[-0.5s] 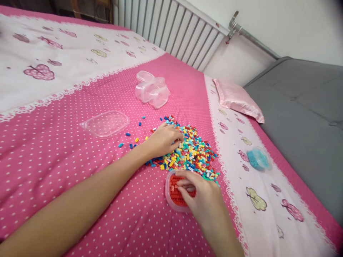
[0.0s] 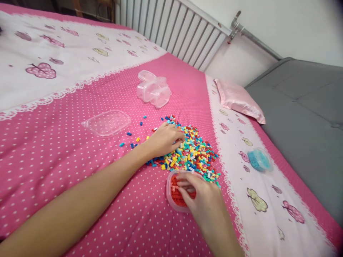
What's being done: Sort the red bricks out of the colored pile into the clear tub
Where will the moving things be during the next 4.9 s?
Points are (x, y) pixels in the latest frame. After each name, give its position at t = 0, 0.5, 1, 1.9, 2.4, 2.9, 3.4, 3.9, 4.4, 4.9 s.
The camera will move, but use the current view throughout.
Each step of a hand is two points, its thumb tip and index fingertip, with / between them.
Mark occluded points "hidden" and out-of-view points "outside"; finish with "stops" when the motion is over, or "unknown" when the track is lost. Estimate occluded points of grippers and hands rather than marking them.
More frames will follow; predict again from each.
right hand: (185, 189)/(174, 181) (187, 188)/(176, 180) (189, 188)/(178, 179) (185, 190)/(176, 180) (185, 189)/(175, 180) (186, 189)/(175, 180) (184, 191)/(174, 180) (182, 189)/(177, 183) (196, 174)/(194, 170) (204, 157)/(204, 155)

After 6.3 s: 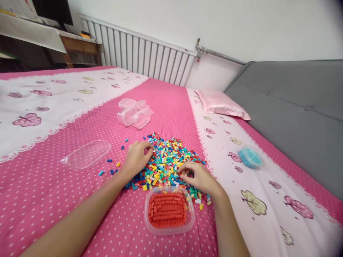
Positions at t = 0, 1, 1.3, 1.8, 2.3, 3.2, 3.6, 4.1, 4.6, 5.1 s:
small red brick: (182, 172) (171, 166) (169, 163) (167, 164) (167, 163) (167, 163) (167, 163) (167, 163) (173, 163) (172, 167)
left hand: (151, 149)/(153, 151) (172, 170)/(169, 167) (169, 165)/(167, 165) (168, 164)/(167, 164) (168, 164)/(167, 165) (168, 165)/(167, 165) (168, 165)/(167, 165) (168, 165)/(167, 166) (172, 166)/(172, 161) (174, 169)/(171, 169)
right hand: (182, 177)/(178, 175) (173, 167)/(171, 166) (181, 164)/(178, 161) (189, 168)/(187, 163) (190, 167)/(188, 166) (188, 162)/(185, 159) (188, 162)/(185, 161) (191, 159)/(188, 158) (178, 163)/(173, 163) (174, 169)/(172, 168)

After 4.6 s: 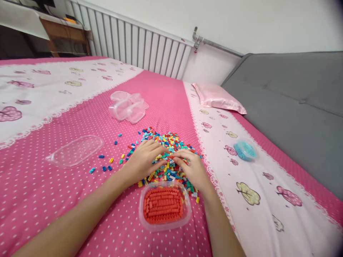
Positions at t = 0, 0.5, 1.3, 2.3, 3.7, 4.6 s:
small red brick: (168, 158) (168, 163) (162, 203) (161, 203) stops
left hand: (167, 161)/(167, 156) (170, 165)/(167, 164) (163, 154)/(161, 157) stops
right hand: (173, 158)/(169, 158) (169, 164)/(167, 163) (164, 204)/(165, 204) (161, 202)/(164, 205) (161, 203)/(163, 204) (160, 205)/(163, 205)

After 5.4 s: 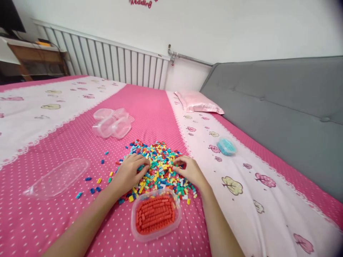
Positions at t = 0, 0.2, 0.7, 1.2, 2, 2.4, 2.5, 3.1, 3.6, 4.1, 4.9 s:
small red brick: hidden hidden hidden (179, 154) (172, 158) (157, 173) (157, 173) (157, 172) (158, 173) (158, 180) (161, 195)
left hand: (149, 166)/(150, 168) (150, 166)/(150, 167) (150, 166)/(150, 167) (150, 166)/(150, 168) (152, 169)/(154, 167) (157, 175)/(157, 174) (157, 175)/(157, 173) (158, 175)/(158, 172) (157, 175)/(161, 172) (160, 180)/(157, 181) (153, 173)/(150, 171)
right hand: (175, 165)/(174, 162) (187, 156)/(183, 155) (185, 165)/(181, 161) (182, 157)/(177, 154) (172, 160)/(171, 157) (157, 171)/(158, 175) (157, 172)/(158, 176) (157, 171)/(157, 175) (158, 172)/(158, 175) (158, 180)/(156, 178) (164, 195)/(162, 197)

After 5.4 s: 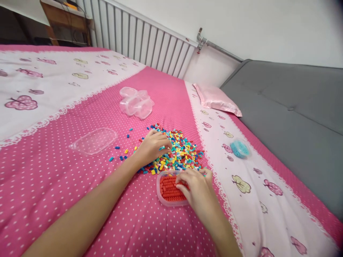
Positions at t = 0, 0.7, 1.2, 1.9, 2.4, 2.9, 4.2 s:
right hand: (179, 183)/(176, 185) (178, 184)/(176, 186) (179, 184)/(176, 187) (184, 184)/(181, 181) (188, 186)/(178, 188) (186, 183)/(180, 184) (181, 184)/(180, 186)

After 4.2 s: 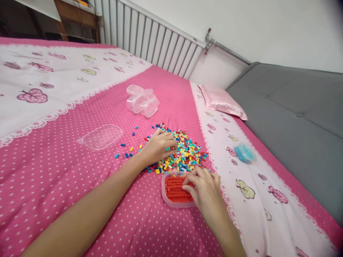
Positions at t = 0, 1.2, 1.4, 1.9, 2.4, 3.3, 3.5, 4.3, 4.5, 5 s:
small red brick: hidden hidden hidden hidden hidden (177, 128) (179, 132) (190, 149) stops
left hand: (177, 149)/(174, 151) (177, 149)/(174, 151) (177, 149)/(174, 151) (153, 128)/(157, 130) (157, 136)/(160, 131) (180, 132)/(180, 127) unknown
right hand: (185, 184)/(185, 187) (185, 184)/(185, 186) (188, 184)/(186, 187) (198, 145)/(196, 147) (205, 149)/(202, 147) (197, 150)/(195, 145) (197, 150)/(195, 145) (191, 150)/(189, 149) stops

